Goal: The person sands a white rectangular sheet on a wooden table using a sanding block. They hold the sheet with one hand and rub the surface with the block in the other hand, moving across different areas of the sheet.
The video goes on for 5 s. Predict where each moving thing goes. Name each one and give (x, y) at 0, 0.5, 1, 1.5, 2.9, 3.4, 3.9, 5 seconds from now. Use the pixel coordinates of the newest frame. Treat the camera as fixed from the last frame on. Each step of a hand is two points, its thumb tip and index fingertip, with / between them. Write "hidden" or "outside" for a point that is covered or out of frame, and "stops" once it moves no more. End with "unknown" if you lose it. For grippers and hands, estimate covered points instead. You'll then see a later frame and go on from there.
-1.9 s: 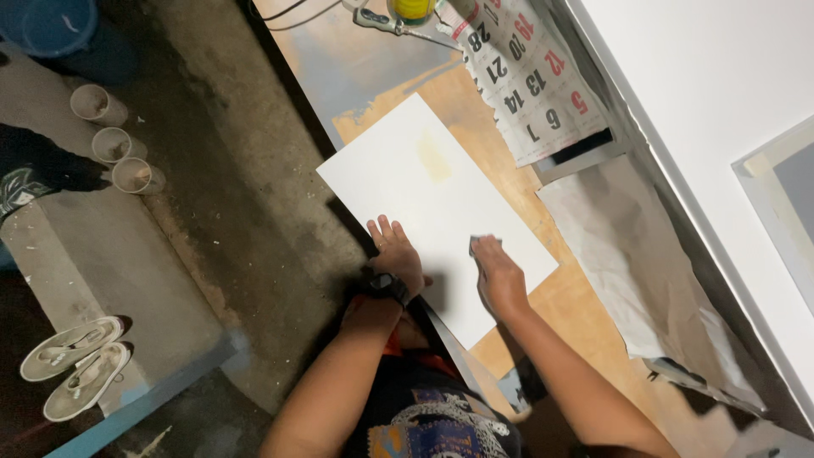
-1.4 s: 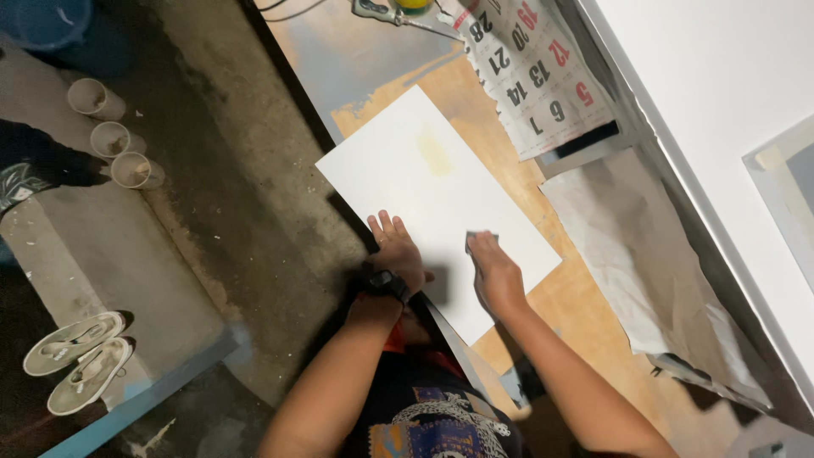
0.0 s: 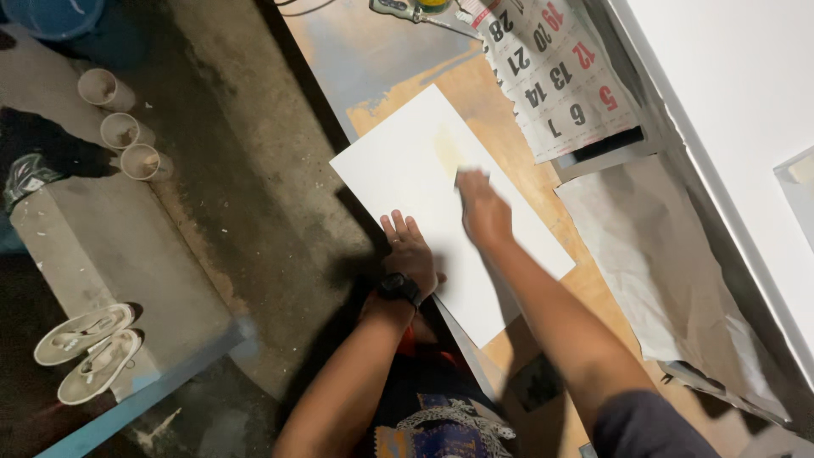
small gray sanding block: (468, 178) (464, 222) (462, 236) (455, 223) (450, 162) (447, 189) (456, 201) (451, 190)
left hand: (445, 289)/(412, 224) (426, 262)/(404, 223) (432, 274)/(415, 223) (424, 284)/(412, 224) (448, 289)/(408, 226) stops
right hand: (468, 197)/(461, 184) (464, 240)/(455, 225) (460, 259)/(452, 242) (454, 245)/(446, 229) (456, 182)/(444, 164) (450, 210)/(440, 198) (457, 221)/(449, 209) (455, 212)/(441, 194)

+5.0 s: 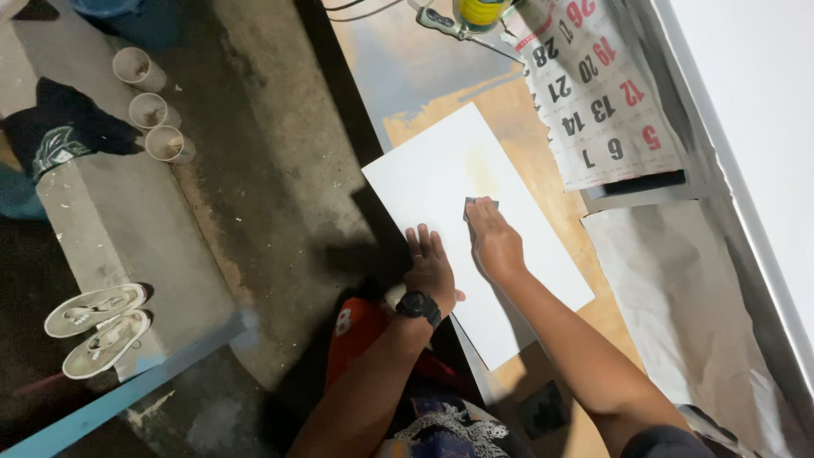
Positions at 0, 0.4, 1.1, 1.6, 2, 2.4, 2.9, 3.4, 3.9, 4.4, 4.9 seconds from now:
small gray sanding block: (480, 207) (473, 147) (493, 215) (487, 203) (477, 142) (478, 227) (448, 269) (369, 256) stops
left hand: (467, 303)/(436, 239) (467, 302)/(434, 238) (467, 301)/(437, 240) (468, 300)/(436, 237) (468, 301)/(436, 235) (438, 294)/(433, 275) (452, 289)/(447, 280) (368, 282)/(370, 286) stops
right hand: (481, 229)/(470, 210) (476, 174)/(468, 155) (495, 240)/(486, 221) (484, 223)/(478, 206) (477, 164)/(466, 148) (499, 237)/(488, 231) (461, 271)/(448, 265) (394, 254)/(407, 213) (393, 254)/(384, 219) (355, 239)/(356, 216) (403, 178)/(410, 142)

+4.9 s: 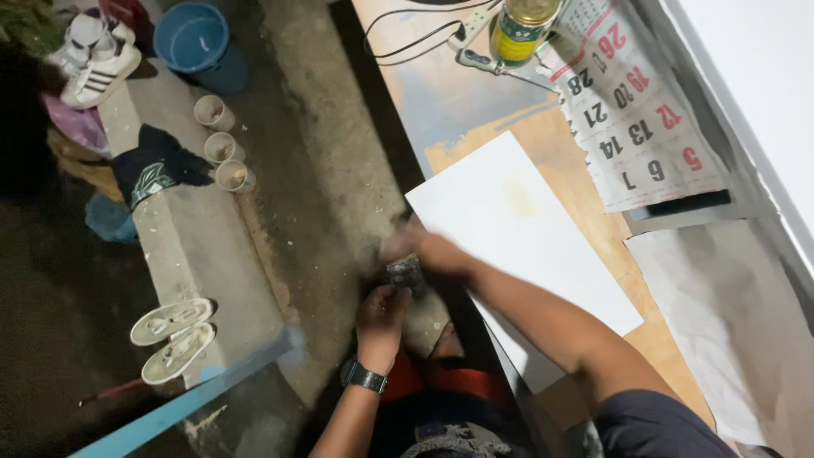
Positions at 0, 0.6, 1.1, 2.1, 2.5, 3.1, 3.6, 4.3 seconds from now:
small gray sanding block: (404, 274) (417, 276) (432, 292) (454, 302) (437, 301) (473, 310) (497, 321) (454, 365)
left hand: (406, 295)/(407, 299) (418, 303)/(419, 304) (432, 316)/(430, 315) (449, 326)/(446, 324) (428, 323)/(425, 321) (465, 331)/(461, 329) (484, 341)/(479, 338) (465, 384)/(449, 392)
right hand: (442, 203)/(448, 170) (438, 344)/(422, 323) (448, 300)/(459, 276) (551, 270)/(579, 251) (499, 309)/(509, 281) (544, 335)/(563, 309) (473, 348)/(471, 317) (487, 281)/(486, 262)

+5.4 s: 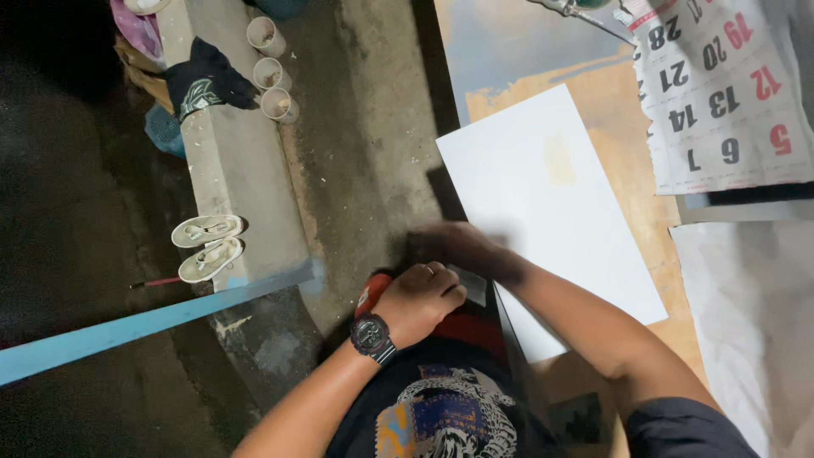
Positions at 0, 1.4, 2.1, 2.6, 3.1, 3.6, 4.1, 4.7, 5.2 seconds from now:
small gray sanding block: (468, 285) (469, 223) (543, 306) (550, 340) (518, 324) (580, 260) (564, 229) (567, 256) (565, 194)
left hand: (455, 305)/(464, 298) (460, 237)/(459, 227) (516, 316)/(528, 309) (523, 341)/(524, 347) (505, 313)/(511, 297) (485, 291)/(484, 282) (490, 240)/(476, 197) (501, 229)/(478, 158) (492, 226)/(477, 157)
right hand: (434, 222)/(426, 218) (496, 235)/(503, 201) (532, 318)/(563, 290) (534, 333)/(549, 338) (515, 329)/(508, 304) (577, 275)/(577, 255) (544, 246)/(556, 223) (551, 267)/(557, 243) (549, 211)/(554, 187)

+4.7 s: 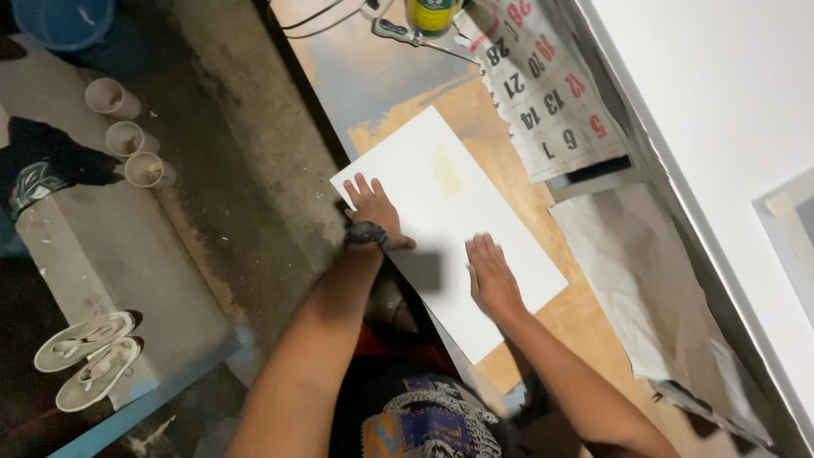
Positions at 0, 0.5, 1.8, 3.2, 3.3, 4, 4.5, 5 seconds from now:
small gray sanding block: (478, 254) (461, 201) (461, 165) (469, 180) (469, 164) (475, 173) (487, 257) (474, 307)
right hand: (468, 268)/(467, 245) (452, 219)/(450, 196) (456, 173)/(452, 156) (469, 197)/(462, 174) (468, 185)/(464, 161) (471, 190)/(471, 165) (486, 270)/(479, 246) (472, 324)/(468, 296)

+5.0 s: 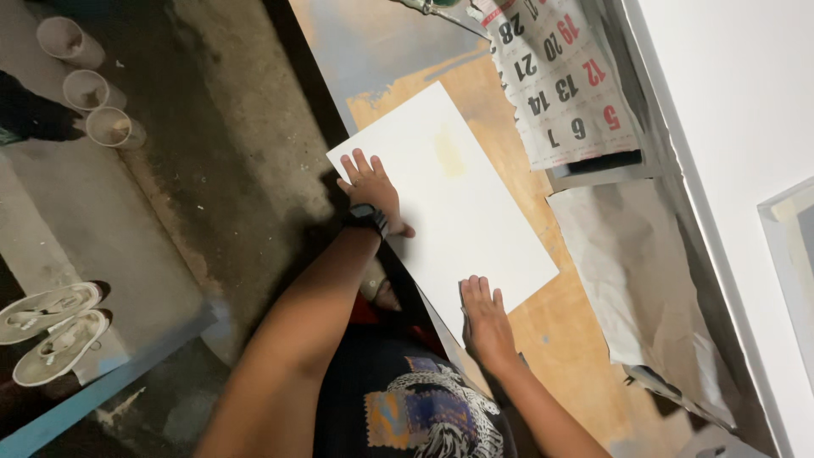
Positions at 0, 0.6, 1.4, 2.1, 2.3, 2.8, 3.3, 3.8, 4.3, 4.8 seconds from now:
small gray sanding block: (469, 296) (464, 279) (461, 320) (457, 312) (457, 311) (458, 308) (454, 275) (431, 199) (431, 242) (443, 310)
left hand: (415, 243)/(375, 166) (415, 238)/(373, 163) (414, 236)/(374, 161) (417, 238)/(373, 162) (416, 239)/(374, 165) (408, 213)/(384, 156) (417, 244)/(375, 166) (415, 242)/(375, 166) (392, 240)/(380, 167) (392, 242)/(379, 169)
right hand: (467, 314)/(464, 285) (462, 295)/(458, 265) (454, 337)/(453, 308) (450, 330)/(450, 300) (445, 234)/(444, 208) (450, 322)/(452, 294) (447, 294)/(447, 267) (425, 211)/(428, 187) (426, 262)/(424, 236) (433, 327)/(435, 298)

